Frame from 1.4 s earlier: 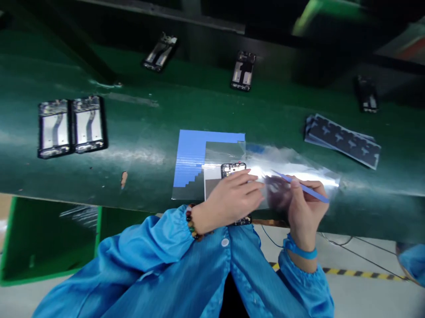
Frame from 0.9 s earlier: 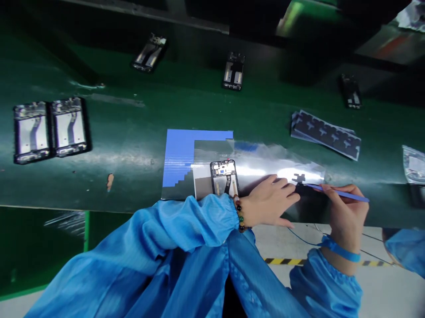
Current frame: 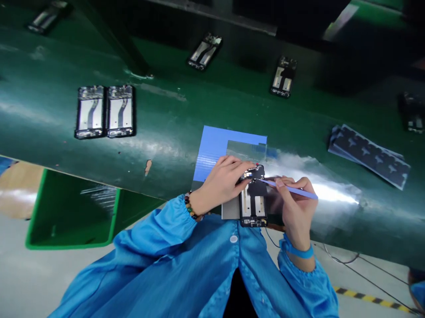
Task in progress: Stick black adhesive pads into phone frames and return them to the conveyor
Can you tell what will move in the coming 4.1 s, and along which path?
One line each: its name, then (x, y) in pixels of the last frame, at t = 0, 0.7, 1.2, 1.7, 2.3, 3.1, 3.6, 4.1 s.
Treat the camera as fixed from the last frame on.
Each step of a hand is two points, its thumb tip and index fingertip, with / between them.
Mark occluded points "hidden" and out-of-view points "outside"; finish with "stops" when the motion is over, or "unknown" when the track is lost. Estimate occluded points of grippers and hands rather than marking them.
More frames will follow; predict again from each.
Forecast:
blue tweezers: (290, 188) (288, 188) (308, 197) (265, 185) (266, 192) (265, 192) (263, 191) (286, 200)
left hand: (249, 179)/(255, 166) (249, 178)/(254, 168) (246, 179)/(263, 173) (222, 198)/(226, 191) (230, 201)/(233, 191) stops
right hand: (278, 182)/(289, 190) (275, 181)/(288, 189) (295, 189)/(307, 197) (253, 181)/(264, 186) (253, 187)/(264, 192) (253, 188)/(264, 192) (252, 188)/(263, 193) (272, 195)/(286, 203)

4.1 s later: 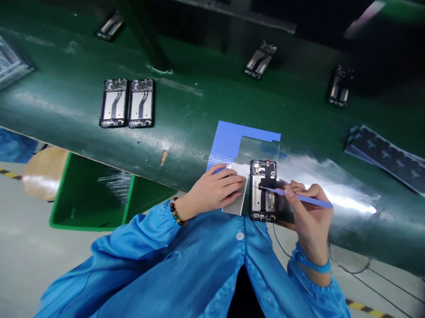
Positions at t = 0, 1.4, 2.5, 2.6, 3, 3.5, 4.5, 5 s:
blue tweezers: (299, 197) (333, 215) (327, 206) (328, 206) (337, 209) (300, 186) (303, 172) (303, 168)
black phone frame: (263, 190) (264, 70) hidden hidden (261, 52) stops
black phone frame: (260, 59) (260, 59) (269, 47) (254, 61) (260, 172) (268, 181) stops
left hand: (239, 192)/(245, 186) (247, 83)/(240, 82) (290, 35)/(277, 59) (282, 53)/(265, 73) (270, 163)/(275, 144) (244, 201)/(248, 187) (250, 214)/(253, 190) (267, 164)/(274, 156)
right hand: (284, 191)/(298, 200) (322, 201)/(329, 212) (321, 196)/(321, 203) (322, 196)/(322, 202) (333, 199)/(337, 203) (289, 181)/(297, 187) (291, 166)/(307, 174) (293, 162)/(306, 169)

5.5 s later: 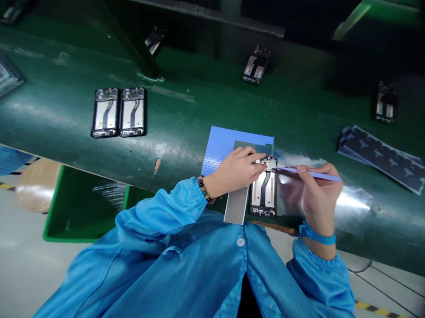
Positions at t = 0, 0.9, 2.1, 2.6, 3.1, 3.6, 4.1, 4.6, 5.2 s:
blue tweezers: (308, 173) (278, 196) (299, 215) (289, 218) (397, 203) (377, 155) (381, 157) (321, 216) (339, 203)
clear sheet of black pads: (385, 159) (385, 159) (385, 159) (385, 159) (385, 159) (383, 158) (383, 157) (324, 197) (327, 199)
left hand: (260, 171)/(263, 169) (239, 207)/(241, 194) (241, 204)/(245, 197) (250, 216)/(251, 214) (251, 216)/(253, 214) (251, 216)/(253, 216) (252, 215)/(255, 215) (286, 218)/(288, 197) (285, 222)/(285, 197)
right hand: (299, 167)/(313, 174) (267, 191)/(276, 197) (287, 206)/(301, 217) (276, 211)/(288, 221) (386, 193)/(374, 186) (350, 157)/(362, 147) (367, 155)/(365, 150) (306, 215)/(303, 205) (327, 197)/(322, 192)

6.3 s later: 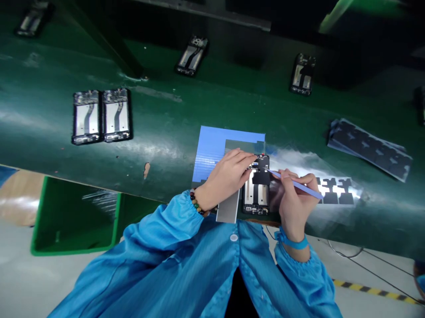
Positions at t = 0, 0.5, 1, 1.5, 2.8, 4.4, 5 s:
blue tweezers: (296, 184) (296, 184) (295, 186) (321, 189) (301, 183) (330, 191) (324, 188)
black phone frame: (256, 185) (256, 184) (257, 184) (256, 184) (258, 194) (282, 82) (293, 79)
black phone frame: (192, 55) (192, 55) (192, 55) (192, 55) (192, 55) (192, 55) (249, 56)
black adhesive pad: (262, 171) (263, 172) (261, 171) (262, 171) (261, 182) (282, 79) (297, 73)
left hand: (250, 169)/(257, 159) (251, 169)/(258, 158) (250, 168)/(258, 157) (250, 177)/(260, 167) (253, 220)/(261, 215) (265, 98)/(278, 91) (255, 76)/(243, 58)
right hand: (283, 173)/(294, 185) (284, 173)/(294, 186) (283, 173)/(292, 186) (307, 175)/(316, 187) (288, 175)/(296, 181) (319, 177)/(325, 186) (315, 176)/(319, 186)

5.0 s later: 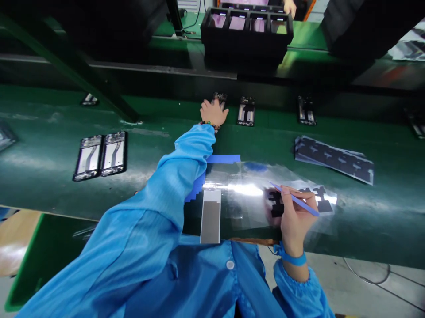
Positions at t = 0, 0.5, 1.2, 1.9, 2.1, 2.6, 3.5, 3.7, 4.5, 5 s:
blue tweezers: (295, 200) (293, 196) (260, 202) (210, 204) (254, 192) (262, 190) (311, 200) (327, 209) (297, 209) (267, 207)
black phone frame: (218, 101) (217, 128) (213, 211) (213, 211) (213, 211) (229, 210) (233, 209) (234, 196) (234, 210) (237, 209)
black adhesive pad: (276, 202) (276, 202) (276, 202) (276, 202) (276, 202) (276, 202) (276, 202) (276, 202) (264, 196) (240, 195)
right hand: (284, 189)/(292, 197) (283, 188)/(288, 191) (246, 198)/(259, 202) (198, 202)/(209, 206) (238, 188)/(251, 194) (249, 186)/(260, 191) (311, 194)/(312, 200) (314, 201)/(324, 206) (283, 199)/(297, 210) (253, 196)/(265, 207)

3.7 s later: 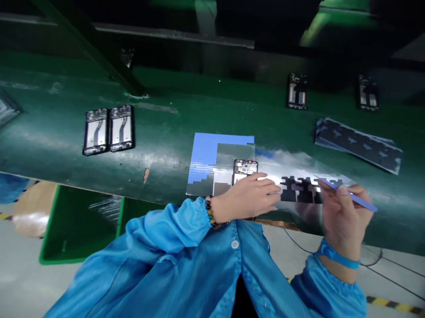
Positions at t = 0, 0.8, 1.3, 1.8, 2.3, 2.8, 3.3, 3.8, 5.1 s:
blue tweezers: (347, 194) (314, 193) (282, 189) (278, 189) (277, 189) (300, 186) (257, 191) (265, 192) (322, 201)
black phone frame: (245, 178) (245, 192) stops
black adhesive pad: (288, 189) (277, 179) (251, 177) stops
left hand: (275, 206)/(271, 198) (248, 174)/(254, 168) (243, 174)/(246, 162) (243, 174)/(247, 162) (243, 174)/(248, 169) (234, 181)/(238, 176) (223, 198)/(226, 187) (222, 197)/(226, 186) (240, 220)/(242, 218)
right hand: (333, 186)/(343, 192) (299, 182)/(314, 194) (267, 178)/(279, 190) (265, 178)/(277, 190) (264, 178)/(275, 190) (296, 177)/(296, 182) (245, 187)/(254, 192) (252, 188)/(262, 194) (315, 192)/(318, 196)

